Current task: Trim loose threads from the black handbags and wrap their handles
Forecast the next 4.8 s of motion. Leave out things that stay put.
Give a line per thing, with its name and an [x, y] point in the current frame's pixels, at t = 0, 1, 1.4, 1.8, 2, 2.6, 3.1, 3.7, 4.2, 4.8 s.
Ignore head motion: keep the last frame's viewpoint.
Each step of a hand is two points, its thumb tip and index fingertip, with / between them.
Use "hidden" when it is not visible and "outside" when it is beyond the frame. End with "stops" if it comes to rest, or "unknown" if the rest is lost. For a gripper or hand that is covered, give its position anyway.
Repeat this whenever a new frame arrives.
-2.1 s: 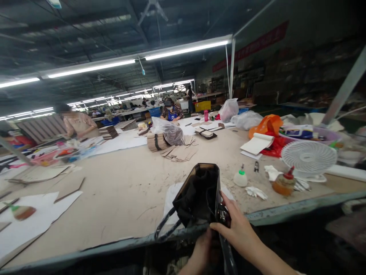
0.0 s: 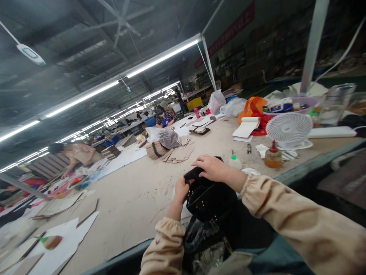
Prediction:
black handbag: [210, 194] [205, 174] [204, 168] [202, 165] [200, 165] stops
left hand: [191, 180]/[190, 175] [189, 175]/[190, 174] [186, 171]/[188, 168] [186, 171]/[189, 169] [184, 172]/[185, 164] [184, 166]/[183, 160] [184, 165]/[186, 163] [184, 162]/[182, 159] [184, 165]/[185, 163] [184, 164]/[184, 164]
right hand: [200, 174]/[193, 166] [198, 164]/[190, 162] [196, 159]/[192, 158] [192, 162]/[182, 154] [189, 161]/[181, 161] [188, 161]/[190, 164] [186, 160]/[186, 158] [187, 160]/[189, 162] stops

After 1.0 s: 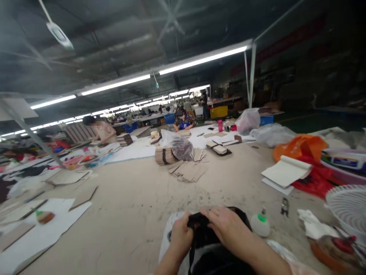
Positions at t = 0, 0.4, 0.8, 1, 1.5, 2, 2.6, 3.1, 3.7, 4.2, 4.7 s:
black handbag: [217, 243] [218, 234] [216, 224] [213, 221] [212, 219] [212, 213] stops
left hand: [193, 224]/[195, 223] [191, 217]/[195, 215] [190, 215]/[195, 212] [188, 216]/[193, 204] [190, 211]/[192, 201] [191, 205]/[194, 203] [192, 203]/[190, 193] [191, 204]/[192, 201] [191, 203]/[192, 202] stops
right hand: [212, 224]/[201, 214] [211, 213]/[205, 208] [204, 212]/[192, 194] [199, 207]/[189, 201] [198, 206]/[200, 210] [196, 205]/[196, 200] [197, 203]/[199, 205] [196, 199]/[196, 203] [195, 197]/[197, 202] [195, 196]/[197, 201] [197, 200]/[190, 196]

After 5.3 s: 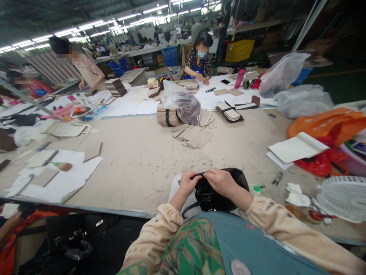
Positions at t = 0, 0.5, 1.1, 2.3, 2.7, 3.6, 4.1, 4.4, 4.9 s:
left hand: [200, 177]/[201, 175] [200, 174]/[202, 175] [204, 176]/[204, 172] [202, 173]/[203, 172] [202, 173]/[203, 173] [205, 172]/[204, 175] [205, 172]/[204, 175] [205, 172]/[204, 175] [211, 170]/[210, 173]
right hand: [208, 177]/[204, 176] [207, 175]/[206, 176] [208, 174]/[208, 176] [214, 170]/[218, 172] [214, 170]/[218, 172] [220, 170]/[224, 173] [220, 169]/[224, 171] [220, 168]/[224, 171] [223, 171]/[226, 172]

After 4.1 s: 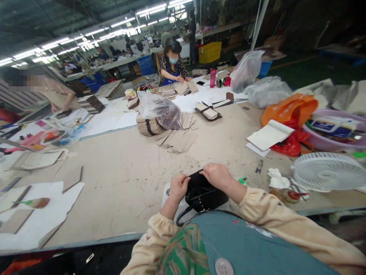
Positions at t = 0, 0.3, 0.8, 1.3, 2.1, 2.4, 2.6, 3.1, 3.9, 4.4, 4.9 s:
left hand: [188, 178]/[189, 180] [189, 178]/[189, 181] [193, 175]/[194, 177] [194, 176]/[194, 179] [202, 174]/[200, 177] [201, 173]/[199, 177] [200, 173]/[198, 177] [200, 173]/[198, 178] [206, 169]/[205, 173] stops
right hand: [201, 172]/[206, 173] [201, 171]/[206, 173] [204, 173]/[208, 174] [207, 170]/[210, 172] [208, 171]/[210, 171] [212, 170]/[214, 170] [211, 169]/[213, 169] [212, 168]/[212, 166] [215, 174]/[216, 170] [216, 167]/[219, 169] [216, 167]/[218, 167]

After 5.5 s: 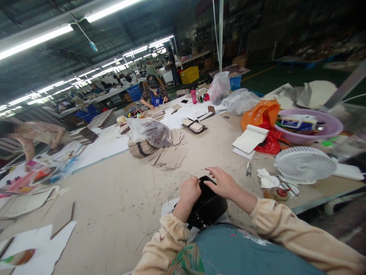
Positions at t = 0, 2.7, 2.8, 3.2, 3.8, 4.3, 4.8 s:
black handbag: [206, 204] [191, 201] [190, 201] [193, 193] [204, 215] [207, 213] [204, 208]
right hand: [206, 182]/[205, 170] [204, 207]/[203, 190] [202, 207]/[201, 191] [208, 189]/[202, 183] [207, 193]/[202, 188] [205, 190]/[200, 185] [204, 187]/[200, 180]

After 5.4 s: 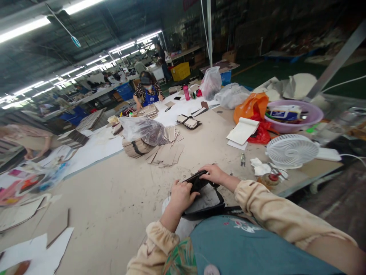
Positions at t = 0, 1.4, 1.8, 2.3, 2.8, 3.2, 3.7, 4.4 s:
black handbag: [201, 197] [197, 195] [197, 194] [195, 192] [194, 194] stops
left hand: [198, 193]/[192, 190] [190, 179]/[188, 184] [190, 179]/[188, 183] [192, 182]/[191, 185] [192, 186]/[192, 188] [193, 189]/[193, 190] [191, 184]/[193, 187] [191, 185]/[192, 187]
right hand: [201, 177]/[198, 172] [198, 174]/[197, 175] [200, 170]/[200, 172] [207, 173]/[203, 170] [205, 177]/[199, 176] [203, 179]/[198, 179] stops

